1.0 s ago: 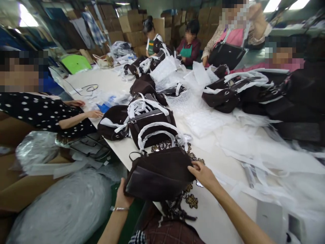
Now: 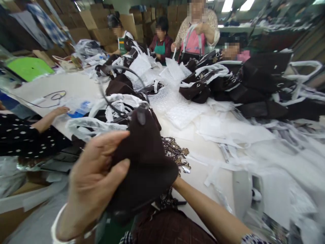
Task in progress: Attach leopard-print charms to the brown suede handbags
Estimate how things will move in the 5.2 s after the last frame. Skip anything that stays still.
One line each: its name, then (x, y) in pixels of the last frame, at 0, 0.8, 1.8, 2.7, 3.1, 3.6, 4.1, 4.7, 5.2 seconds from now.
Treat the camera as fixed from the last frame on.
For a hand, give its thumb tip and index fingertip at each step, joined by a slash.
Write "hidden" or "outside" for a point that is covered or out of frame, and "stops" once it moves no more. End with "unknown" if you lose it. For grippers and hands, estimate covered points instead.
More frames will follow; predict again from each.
brown suede handbag: (142, 166) (151, 179) (153, 176) stops
leopard-print charm: hidden hidden (210, 181) (188, 184) (183, 186) (171, 178) (163, 192) (165, 185) (173, 182)
left hand: (130, 161)/(126, 136) (176, 168)/(180, 161) (169, 148)/(174, 145) (180, 172)/(183, 171) (174, 172)/(177, 175) (168, 173)/(169, 174) (165, 171)/(167, 171) (165, 170)/(166, 169) (170, 167)/(168, 166)

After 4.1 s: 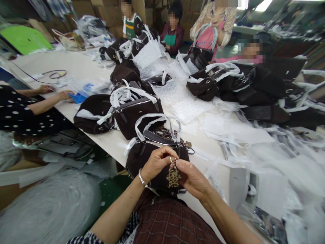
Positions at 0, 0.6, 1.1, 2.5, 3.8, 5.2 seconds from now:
leopard-print charm: (174, 176) (172, 171) (179, 170) (183, 154) (180, 156) (175, 167)
left hand: (177, 157)/(177, 158) (173, 157)/(172, 158) (177, 156)/(174, 155) (181, 147)/(180, 145) (180, 149)/(180, 147) (180, 157)/(177, 157)
right hand: (177, 162)/(174, 167) (173, 162)/(176, 167) (180, 156)/(179, 162) (185, 147)/(187, 152) (185, 149)/(185, 154) (172, 186)/(170, 187)

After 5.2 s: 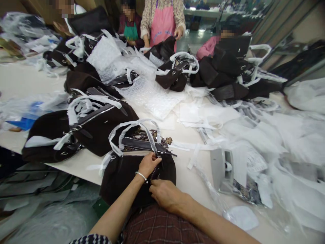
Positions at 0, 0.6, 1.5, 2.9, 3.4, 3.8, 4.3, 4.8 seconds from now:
leopard-print charm: (155, 171) (157, 167) (154, 165) (154, 168) (157, 162) (155, 167) (152, 164) (156, 166)
small clear plastic strip: hidden hidden (186, 172) (173, 160) (162, 156) (160, 160) (159, 161) hidden
left hand: (160, 158)/(157, 159) (159, 161)/(156, 156) (180, 161)/(182, 166) (156, 164)/(154, 166) (161, 162)/(158, 160) (155, 161)/(158, 161) (154, 164)/(155, 161) (154, 162)/(157, 159)
right hand: (153, 194)/(152, 195) (198, 163)/(199, 160) (187, 177)/(185, 177) (168, 161)/(169, 159) (163, 156)/(162, 159) (162, 159)/(162, 161) (162, 160)/(162, 163) (160, 160)/(159, 163)

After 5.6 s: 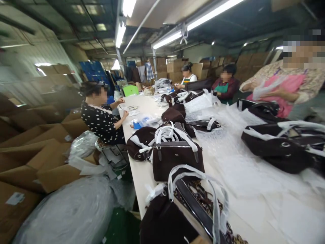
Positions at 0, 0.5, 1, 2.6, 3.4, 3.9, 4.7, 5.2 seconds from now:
left hand: (206, 234)/(206, 232) (196, 210)/(196, 202) outside outside outside outside (208, 243)/outside outside/(216, 243)

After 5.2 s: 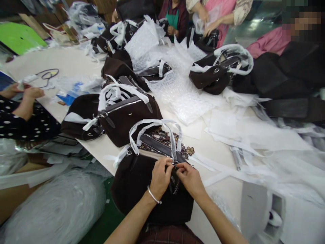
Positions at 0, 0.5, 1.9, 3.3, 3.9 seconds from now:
left hand: (171, 165)/(172, 162) (170, 172)/(173, 164) (177, 170)/(172, 165) (173, 168)/(173, 173) (174, 168)/(176, 172)

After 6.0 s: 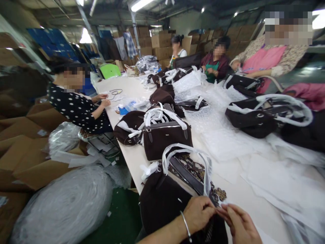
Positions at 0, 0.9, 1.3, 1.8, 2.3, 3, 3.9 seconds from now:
brown suede handbag: (173, 207) (173, 207) (173, 207) (173, 207) (173, 207) (173, 207) (174, 194)
leopard-print charm: hidden (211, 221) (209, 220) (209, 220) (209, 220) (209, 220) (192, 201)
left hand: (213, 210)/(215, 213) (215, 207)/(213, 212) (211, 205)/(209, 212) (210, 205)/(210, 213) (210, 205)/(209, 213) (208, 206)/(206, 214) (149, 163)/(149, 159)
right hand: (227, 207)/(227, 203) (220, 204)/(216, 203) (216, 208)/(214, 207) (214, 208)/(212, 207) (214, 208)/(212, 207) (213, 207)/(208, 211) (210, 215)/(208, 223)

